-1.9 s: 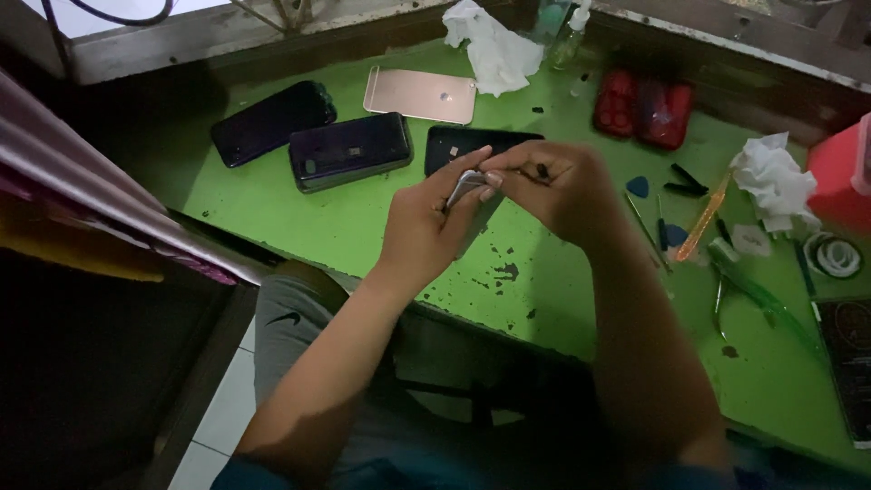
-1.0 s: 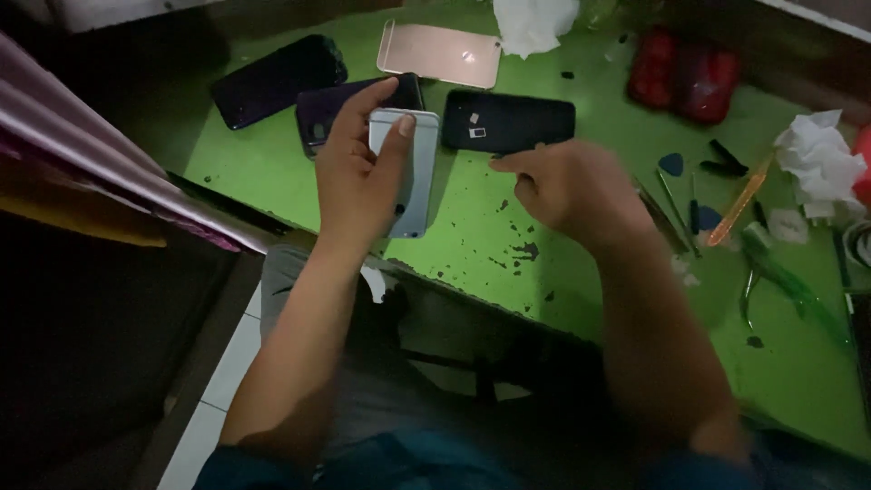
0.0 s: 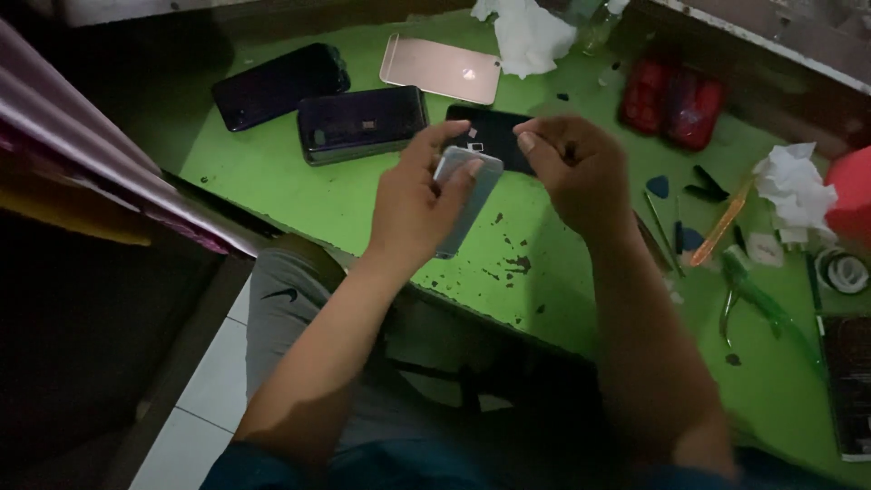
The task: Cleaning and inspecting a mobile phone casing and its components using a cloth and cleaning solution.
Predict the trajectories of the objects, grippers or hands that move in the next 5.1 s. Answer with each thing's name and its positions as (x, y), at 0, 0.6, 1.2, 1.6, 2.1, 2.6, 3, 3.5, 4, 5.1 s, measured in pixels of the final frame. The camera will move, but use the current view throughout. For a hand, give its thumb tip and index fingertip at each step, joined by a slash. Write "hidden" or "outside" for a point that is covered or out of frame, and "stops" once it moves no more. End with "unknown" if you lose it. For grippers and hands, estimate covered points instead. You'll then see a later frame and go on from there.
silver iPhone: (465, 200) (482, 195) (479, 197) (477, 190) (486, 196) (487, 198) (489, 194) (487, 194) (486, 195) (506, 254)
small black screwdriver: hidden (552, 162) (548, 164) (549, 164) (554, 163) (558, 163) (576, 129) (562, 117) (549, 126) (527, 148)
left hand: (473, 169)/(463, 126) (492, 178)/(482, 112) (500, 187)/(478, 103) (503, 193)/(487, 128) (509, 191)/(498, 154) (509, 194)/(504, 159) (507, 195)/(499, 162) (504, 200)/(493, 169) (504, 198)/(492, 169) (530, 218)/(518, 194)
right hand: (522, 134)/(523, 125) (502, 152)/(500, 148) (501, 166)/(502, 154) (500, 162)/(496, 158) (507, 157)/(502, 155) (507, 160)/(507, 154) (609, 86)/(576, 92) (543, 128)/(615, 75) (525, 143)/(577, 94) (540, 130)/(536, 105)

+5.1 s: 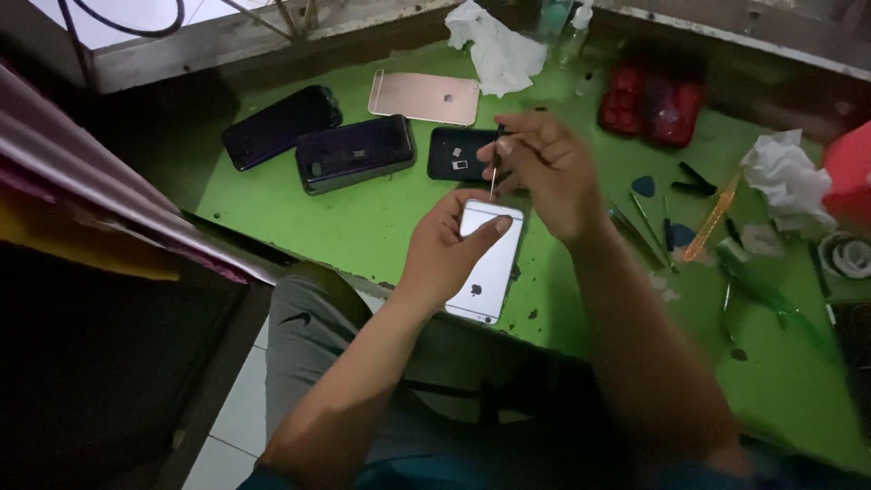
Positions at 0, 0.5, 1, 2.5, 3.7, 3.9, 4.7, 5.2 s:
right hand: (506, 143)/(501, 120) (501, 150)/(499, 126) (496, 156)/(494, 132) (497, 154)/(492, 126) (487, 168)/(499, 134) (496, 152)/(490, 123) (485, 164)/(485, 131) (495, 168)/(486, 130)

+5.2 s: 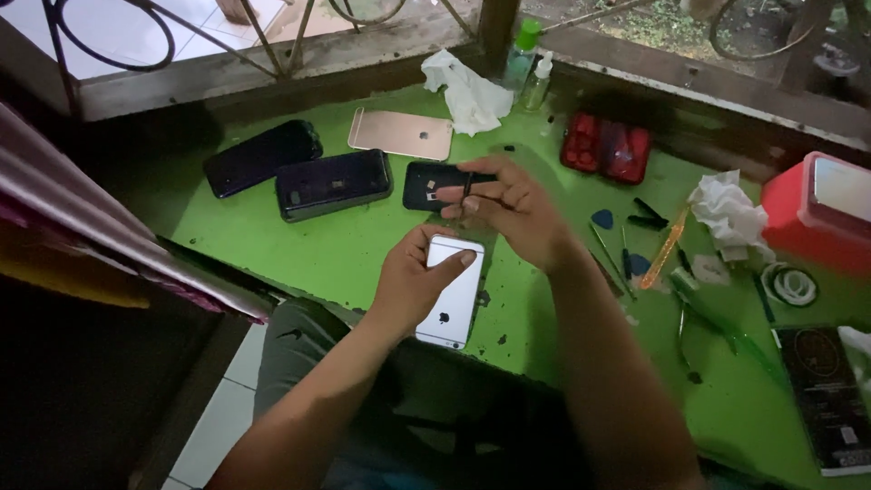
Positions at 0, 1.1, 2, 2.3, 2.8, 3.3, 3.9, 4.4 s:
silver iPhone: (450, 291) (450, 293) (446, 293) (439, 284) (433, 284) (431, 288) (423, 290) (407, 287)
small black screwdriver: (465, 197) (466, 199) (542, 166) (545, 169) stops
left hand: (467, 258)/(452, 239) (468, 260)/(453, 241) (462, 260)/(446, 236) (450, 249)/(434, 226) (447, 246)/(430, 226) (446, 249)/(434, 230) (430, 251)/(425, 232) (407, 244)/(406, 230)
right hand: (466, 201)/(457, 166) (455, 201)/(465, 173) (538, 172)/(548, 157) (513, 174)/(516, 161) (416, 175)/(418, 170) (419, 155)/(430, 169) (371, 187)/(367, 180) (327, 179)/(326, 176)

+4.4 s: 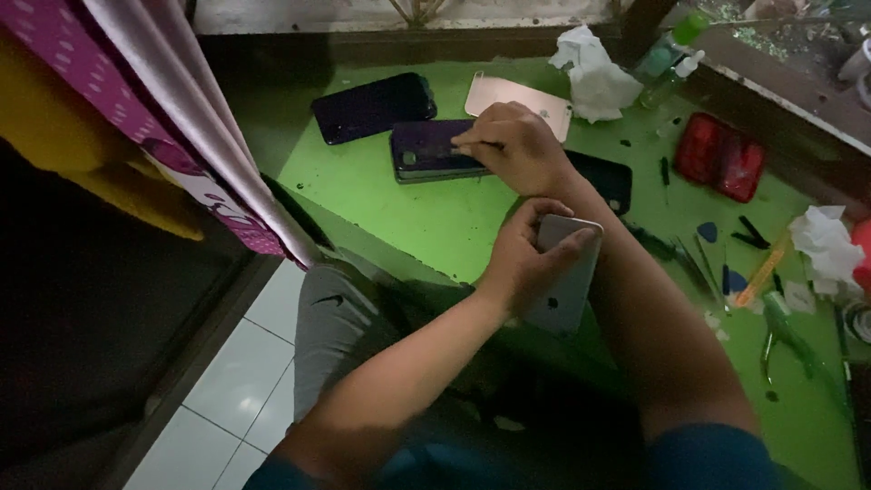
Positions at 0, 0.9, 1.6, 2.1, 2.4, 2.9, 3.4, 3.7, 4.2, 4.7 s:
silver iPhone: (563, 275) (551, 266) (630, 153) (672, 162) (658, 135) (516, 43) (571, 45) (613, 89) (615, 173) (619, 176)
teal and black handled tool: (653, 245) (653, 245) (653, 245) (653, 245) (653, 245) (653, 245) (653, 245) (653, 245) (653, 245) (683, 235)
left hand: (583, 232)/(564, 216) (527, 226)/(538, 210) (586, 108)/(605, 129) (638, 143)/(659, 121) (650, 171)/(659, 92) (551, 51)/(503, 13) (594, 65)/outside (622, 118)/(607, 55) (622, 201)/(604, 151) (626, 197)/(607, 164)
right hand: (460, 144)/(458, 140) (567, 165)/(561, 164) (646, 183)/(666, 176) (707, 169)/(712, 170) (684, 163)/(783, 122) (572, 161)/(554, 154) (572, 166)/(569, 162) (580, 178)/(580, 180) (682, 179)/(671, 177) (652, 237)/(661, 226)

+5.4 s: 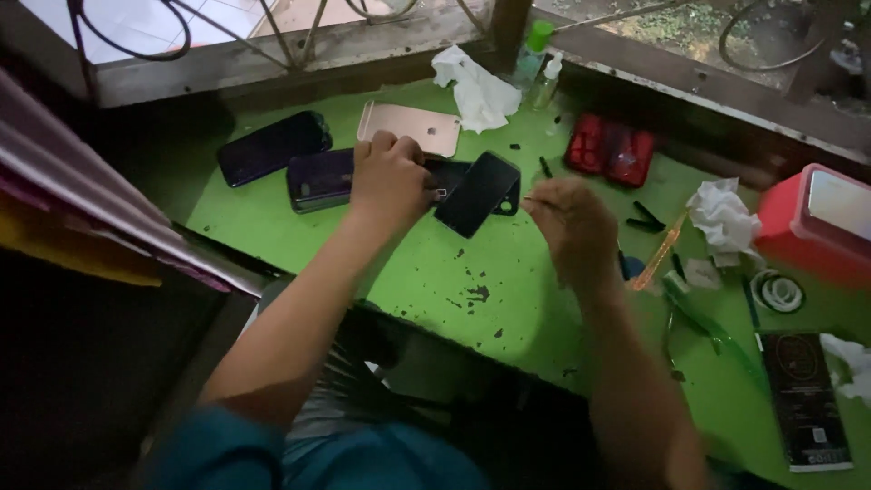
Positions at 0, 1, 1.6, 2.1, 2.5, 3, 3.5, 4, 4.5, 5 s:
silver SIM tray: (441, 193) (451, 210) (462, 227) (475, 231) (467, 225) (474, 229) (477, 229) (468, 231) (492, 217) (546, 184)
small white SIM card: hidden (482, 216) (479, 215) (485, 211) (486, 217) (477, 227) (477, 227) (468, 230) (491, 217) hidden
left hand: (436, 192)/(427, 183) (439, 220)/(440, 208) (455, 236)/(452, 222) (466, 242)/(465, 226) (456, 233)/(459, 221) (463, 234)/(466, 222) (467, 230)/(471, 222) (458, 234)/(435, 214) (468, 229)/(450, 207) (484, 227)/(473, 170)
right hand: (526, 204)/(538, 196) (478, 229)/(484, 215) (482, 229)/(485, 210) (488, 226)/(489, 206) (492, 218)/(495, 207) (482, 226)/(486, 214) (483, 230)/(489, 220) (472, 231)/(471, 208) (499, 214)/(506, 208) (547, 180)/(555, 176)

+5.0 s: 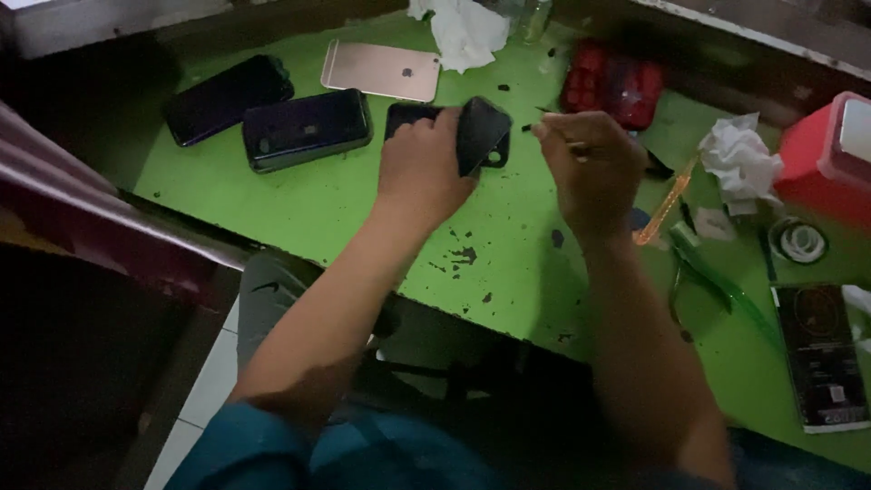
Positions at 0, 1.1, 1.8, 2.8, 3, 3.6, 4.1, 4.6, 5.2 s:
silver iPhone: (476, 136) (448, 172) (451, 178) (442, 169) (439, 171) (444, 167) (443, 161) (432, 157) (434, 159)
silver SIM tray: (536, 127) (476, 159) (473, 171) (471, 168) (465, 162) (466, 159) hidden hidden hidden
left hand: (468, 182)/(453, 115) (483, 205)/(434, 147) (487, 213)/(435, 145) (485, 203)/(435, 148) (489, 195)/(433, 150) (490, 197)/(432, 155) (498, 182)/(426, 152) (490, 185)/(418, 149) (484, 185)/(407, 138)
right hand: (538, 121)/(546, 115) (477, 166)/(488, 157) (475, 177)/(511, 134) (475, 181)/(483, 167) (475, 174)/(486, 163) (479, 160)/(489, 152) (477, 152)/(493, 148) (467, 163)/(473, 155) (478, 172)/(482, 175)

